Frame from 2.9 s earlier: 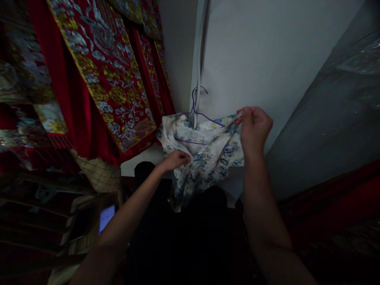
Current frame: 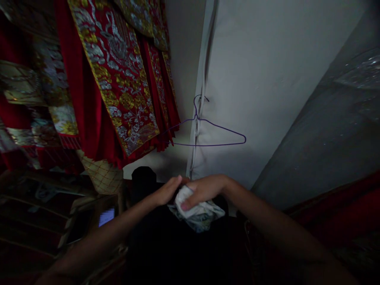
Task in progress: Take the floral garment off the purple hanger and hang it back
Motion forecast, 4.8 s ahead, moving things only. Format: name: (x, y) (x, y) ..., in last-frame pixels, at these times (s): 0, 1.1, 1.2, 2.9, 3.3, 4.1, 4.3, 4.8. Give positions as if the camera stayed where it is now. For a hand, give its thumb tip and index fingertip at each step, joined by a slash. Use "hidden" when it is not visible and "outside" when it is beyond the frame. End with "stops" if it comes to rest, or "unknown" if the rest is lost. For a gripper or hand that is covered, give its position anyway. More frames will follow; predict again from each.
white floral garment: (198, 210) (185, 172) (185, 172) (193, 164) (188, 175) (194, 166) (193, 156) (186, 162)
purple wire hanger: (198, 132) (198, 132) (199, 134) (196, 131) (171, 133) (213, 137) (207, 123) (203, 135)
left hand: (181, 175)/(188, 191) (167, 144)/(166, 144) (168, 139)/(171, 136) (173, 124)/(171, 128) (177, 118)/(176, 127) unknown

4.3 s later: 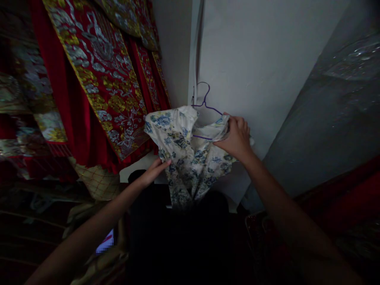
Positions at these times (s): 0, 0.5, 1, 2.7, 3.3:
white floral garment: (189, 157) (183, 163) (186, 164) (194, 169) (180, 173)
purple wire hanger: (202, 123) (195, 134) stops
left hand: (169, 159)/(173, 158) (171, 176)/(170, 171) (171, 178)/(173, 175) (199, 135)/(203, 131) (140, 146)/(142, 152)
right hand: (213, 142)/(224, 118) (192, 174)/(198, 167) (187, 183)/(187, 187) (203, 130)/(200, 138) (186, 168)/(186, 177)

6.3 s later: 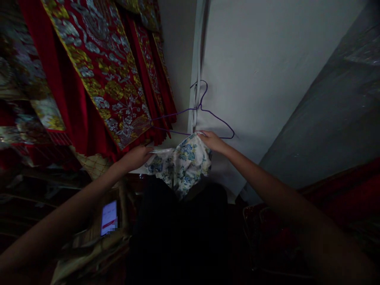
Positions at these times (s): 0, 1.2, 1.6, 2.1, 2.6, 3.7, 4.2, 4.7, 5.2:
white floral garment: (183, 164) (185, 171) (197, 160) (198, 155) (191, 156) (172, 182) (185, 149) (196, 160) (196, 153)
purple wire hanger: (196, 122) (205, 128) (200, 122) (195, 115) (192, 120) (164, 157) (178, 105) (195, 124) (195, 124)
left hand: (153, 155)/(153, 157) (176, 121)/(185, 119) (169, 119)/(177, 117) (169, 111)/(167, 116) (163, 116)/(163, 121) (167, 146)/(160, 153) (171, 140)/(175, 133) (193, 171)/(191, 173) (186, 174)/(183, 166)
right hand: (198, 134)/(195, 137) (204, 154)/(210, 156) (235, 144)/(247, 120) (233, 129)/(234, 142) unknown

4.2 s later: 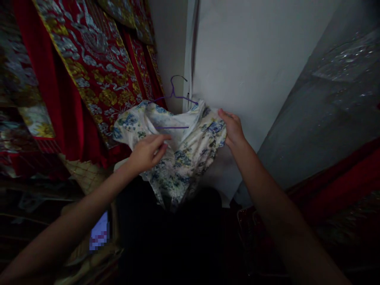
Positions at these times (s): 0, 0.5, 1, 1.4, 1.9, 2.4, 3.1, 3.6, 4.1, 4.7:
white floral garment: (179, 154) (190, 165) (190, 158) (190, 157) (180, 155) (186, 161) (181, 161) (192, 166) (194, 182) (182, 180)
purple wire hanger: (172, 112) (188, 130) stops
left hand: (165, 146)/(170, 139) (187, 175)/(185, 178) (181, 178)/(178, 171) (183, 180)/(186, 181) (197, 185)/(199, 188) (188, 131)/(187, 134) (152, 162)/(151, 164) (188, 168)/(191, 172) (195, 172)/(197, 175) (172, 182)/(170, 187)
right hand: (218, 109)/(217, 115) (235, 137)/(237, 135) (180, 173)/(182, 178) (183, 176)/(185, 183) (195, 118)/(195, 127) (191, 125)/(191, 135) (174, 174)/(178, 181) unknown

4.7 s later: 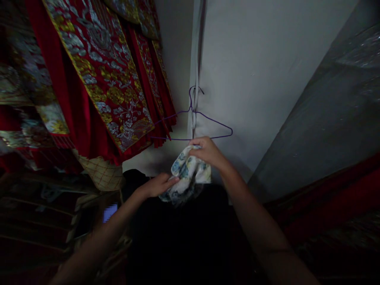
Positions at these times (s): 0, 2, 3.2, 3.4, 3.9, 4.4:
white floral garment: (188, 176) (188, 157) (188, 154) (189, 149) (187, 160) (185, 157)
purple wire hanger: (191, 125) (189, 120) (209, 122) (199, 116) (194, 125) (194, 125)
left hand: (178, 177)/(175, 182) (163, 114)/(160, 124) unknown

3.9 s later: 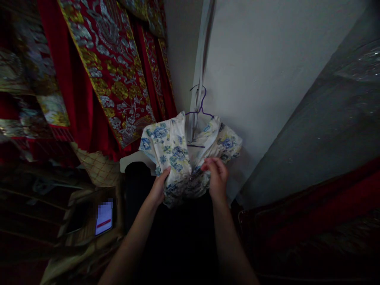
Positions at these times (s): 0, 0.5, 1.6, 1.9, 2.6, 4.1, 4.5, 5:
white floral garment: (187, 161) (185, 158) (192, 154) (195, 160) (187, 160) (199, 191) (191, 186) (179, 170)
left hand: (170, 167)/(172, 165) (173, 173)/(160, 164) (189, 188)/(188, 191) (198, 133)/(200, 130) (155, 147)/(153, 152) (191, 142)/(203, 151) (168, 184)/(166, 181) (159, 160)/(152, 158)
right hand: (209, 159)/(206, 161) (189, 176)/(190, 187) (204, 124)/(204, 132) (202, 129)/(200, 137) (185, 165)/(185, 173) (197, 154)/(186, 165) (210, 181)/(208, 178) (205, 145)/(198, 143)

